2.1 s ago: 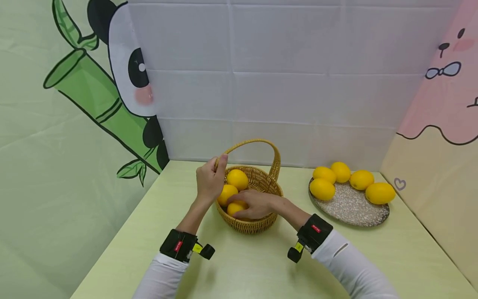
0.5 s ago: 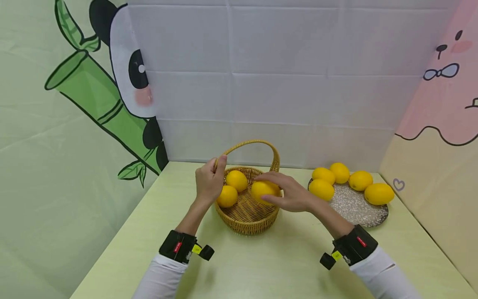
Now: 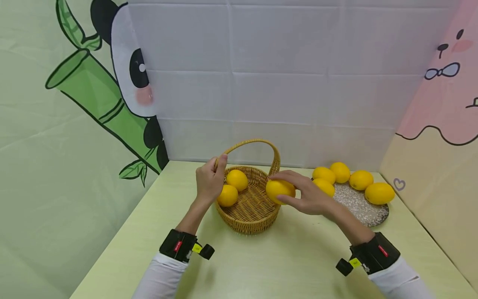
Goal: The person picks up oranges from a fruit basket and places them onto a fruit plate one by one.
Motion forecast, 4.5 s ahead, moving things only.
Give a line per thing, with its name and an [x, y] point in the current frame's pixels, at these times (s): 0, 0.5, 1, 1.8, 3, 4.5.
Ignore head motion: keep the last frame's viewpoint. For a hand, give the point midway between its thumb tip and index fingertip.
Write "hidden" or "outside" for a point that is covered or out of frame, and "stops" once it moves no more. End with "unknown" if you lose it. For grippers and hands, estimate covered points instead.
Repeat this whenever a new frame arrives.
yellow-orange citrus fruit: [280, 191] [295, 190] [320, 188] [360, 187] [372, 201] [373, 206]
right hand: [267, 188] [283, 188] [307, 187] [345, 184] [354, 203] [355, 207]

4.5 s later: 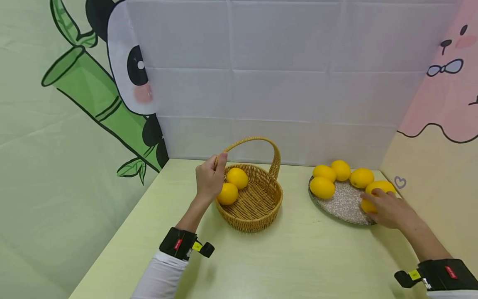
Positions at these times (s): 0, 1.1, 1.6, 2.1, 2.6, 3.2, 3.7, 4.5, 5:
right hand: [355, 205] [340, 181] [327, 178] [311, 180] [280, 183] [247, 191] [231, 190] [213, 195] [212, 198]

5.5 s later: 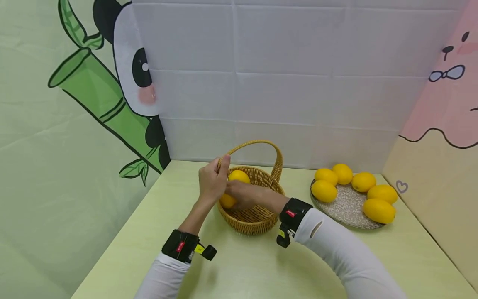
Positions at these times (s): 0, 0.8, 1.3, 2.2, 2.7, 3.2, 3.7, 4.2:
yellow-orange citrus fruit: [229, 199] [241, 193] [255, 194] [303, 190] [325, 190] [338, 192] [339, 196] [338, 201]
right hand: [217, 199] [230, 194] [243, 194] [291, 193] [313, 191] [325, 192] [326, 196] [325, 202]

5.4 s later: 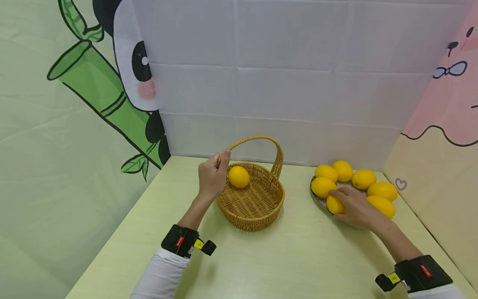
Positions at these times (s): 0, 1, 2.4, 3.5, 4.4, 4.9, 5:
right hand: [324, 204] [321, 192] [285, 188] [239, 181] [221, 178] stops

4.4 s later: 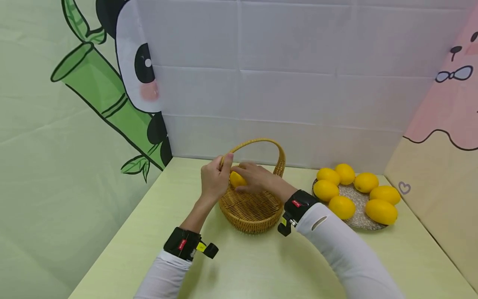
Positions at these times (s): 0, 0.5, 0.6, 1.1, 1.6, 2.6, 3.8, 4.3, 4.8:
yellow-orange citrus fruit: [239, 179] [237, 180] [237, 180] [239, 184] [240, 186] [248, 185] [328, 189] [352, 191] [356, 185]
right hand: [226, 179] [224, 180] [224, 181] [227, 184] [228, 187] [236, 186] [313, 189] [336, 191] [341, 183]

